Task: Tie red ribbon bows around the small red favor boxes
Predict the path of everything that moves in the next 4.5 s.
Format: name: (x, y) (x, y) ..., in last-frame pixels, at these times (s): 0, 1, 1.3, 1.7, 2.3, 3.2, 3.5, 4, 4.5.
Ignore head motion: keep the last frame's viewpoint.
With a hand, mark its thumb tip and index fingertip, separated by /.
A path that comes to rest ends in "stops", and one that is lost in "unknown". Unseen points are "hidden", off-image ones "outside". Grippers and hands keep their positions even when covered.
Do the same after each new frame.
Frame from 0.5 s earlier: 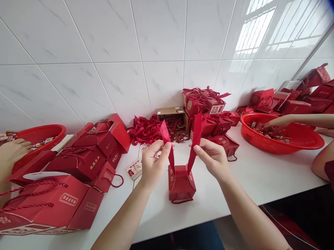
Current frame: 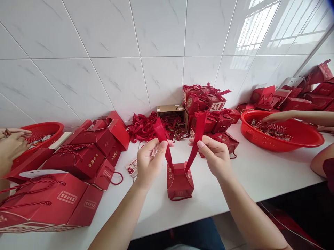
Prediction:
red satin ribbon: (180, 164) (179, 159) (180, 165) (182, 174) (182, 174) (182, 175) (182, 176) (180, 176) (179, 179)
left hand: (166, 141)/(173, 145) (175, 154)/(176, 148) (148, 164)/(148, 157) (153, 173)/(152, 169) (175, 174)/(171, 167) (175, 177)/(178, 182) (176, 179)/(184, 173) (175, 177)/(182, 181) (163, 177)/(163, 183)
right hand: (198, 143)/(193, 147) (190, 158)/(181, 159) (215, 157)/(211, 158) (213, 169)/(216, 156) (186, 183)/(184, 161) (189, 170)/(193, 179) (180, 179)/(181, 183) (186, 184)/(184, 184) (194, 181)/(198, 183)

